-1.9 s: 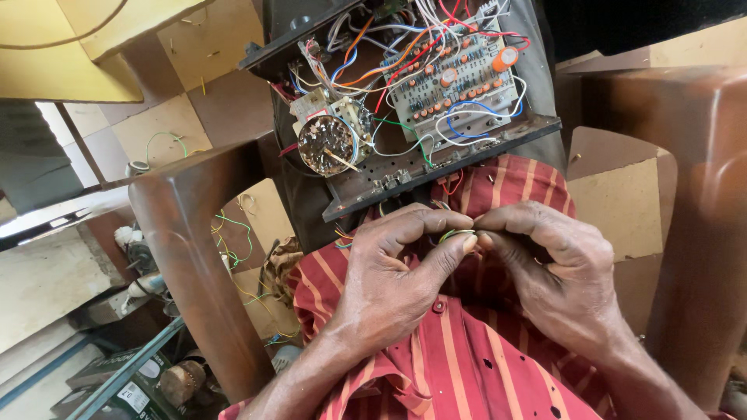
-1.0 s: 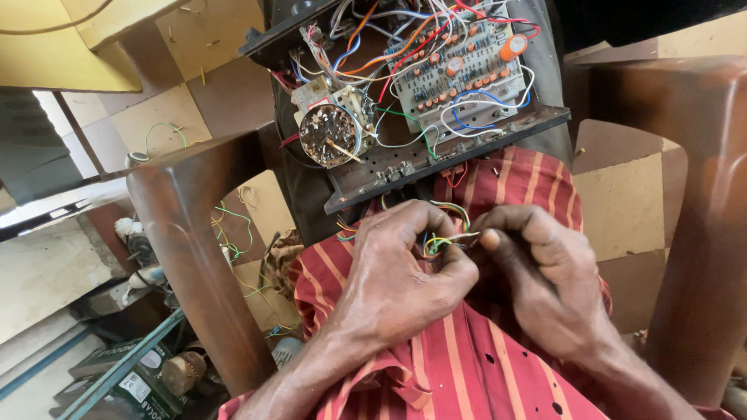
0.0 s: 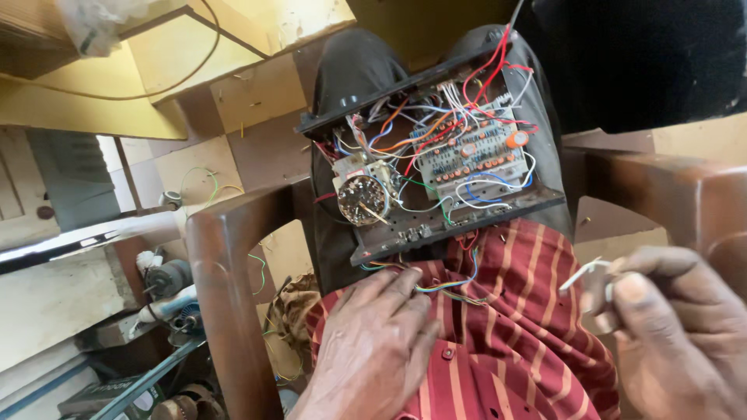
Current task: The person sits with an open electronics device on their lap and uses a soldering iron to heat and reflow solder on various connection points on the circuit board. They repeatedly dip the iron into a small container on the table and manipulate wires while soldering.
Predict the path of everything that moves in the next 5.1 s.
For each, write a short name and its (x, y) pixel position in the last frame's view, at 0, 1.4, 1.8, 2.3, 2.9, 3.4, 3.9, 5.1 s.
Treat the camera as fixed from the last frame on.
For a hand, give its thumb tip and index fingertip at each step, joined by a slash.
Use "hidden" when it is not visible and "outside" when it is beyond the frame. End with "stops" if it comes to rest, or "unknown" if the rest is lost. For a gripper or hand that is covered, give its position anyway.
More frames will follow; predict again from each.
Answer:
bundle of multicoloured wires: (430, 287) (454, 294) (464, 296) (466, 259) (455, 283) (463, 300) (446, 292) (408, 299)
short white wire: (587, 270) (478, 257) (481, 267) (489, 275) (493, 252) (459, 266) (496, 266) (496, 283)
left hand: (437, 328)/(427, 294) (458, 267)/(467, 265) (466, 273)/(475, 273) (476, 280)/(482, 279) (421, 261)/(440, 264) (427, 273)/(449, 273) (423, 296)/(424, 283) (468, 298)/(472, 261)
right hand: (636, 290)/(621, 279) (499, 274)/(494, 252) (494, 276)/(491, 257) (508, 275)/(501, 266) (511, 263)/(504, 250) (482, 272)/(453, 283) (513, 274)/(503, 259) (515, 296)/(511, 276)

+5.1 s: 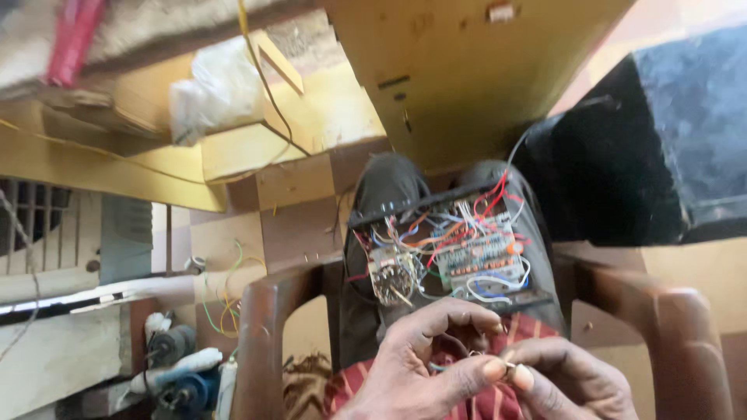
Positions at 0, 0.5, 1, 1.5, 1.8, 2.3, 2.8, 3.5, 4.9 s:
red and yellow soldering iron: hidden outside outside outside outside (371, 249) (388, 259) (394, 262) (290, 237)
bundle of multicoloured wires: (441, 366) hidden hidden hidden hidden (454, 326) stops
short white wire: (509, 365) (500, 310) hidden hidden hidden (489, 219) (485, 214) (490, 214) (488, 243)
left hand: (488, 372)/(491, 342) (482, 335)/(493, 327) (404, 158)/(393, 144) outside outside (378, 270)/(374, 236) (391, 283)/(389, 244) (399, 286)/(399, 252) (317, 238)/(311, 231)
right hand: (525, 381)/(522, 361) (514, 314)/(504, 304) (574, 269)/(570, 259) (557, 261)/(556, 246) (530, 246)/(529, 223) (501, 226)/(496, 217) (497, 224)/(493, 217) (501, 225)/(497, 216) (490, 255)/(493, 244)

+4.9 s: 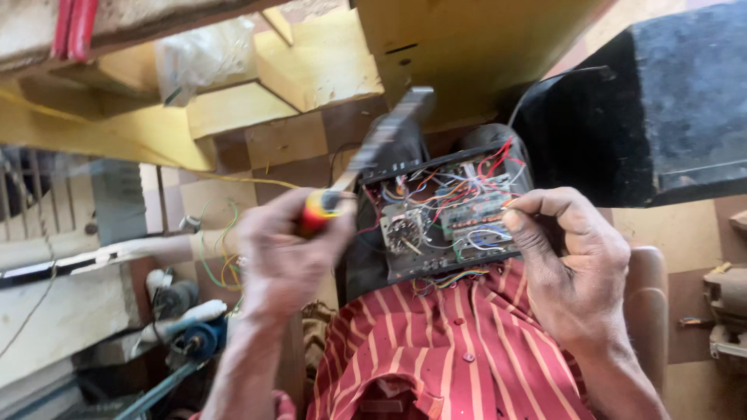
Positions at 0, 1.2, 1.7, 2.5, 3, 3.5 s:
red and yellow soldering iron: (324, 207) outside hidden hidden hidden hidden
short white wire: (503, 209) (520, 242) (524, 250) (517, 233) (526, 208) (525, 208)
left hand: (347, 206)/(341, 200) outside unknown
right hand: (505, 219)/(507, 210) (528, 244)/(524, 235) (535, 260)/(528, 255) (526, 241)/(524, 232) (535, 218)/(536, 211) (532, 219)/(532, 211)

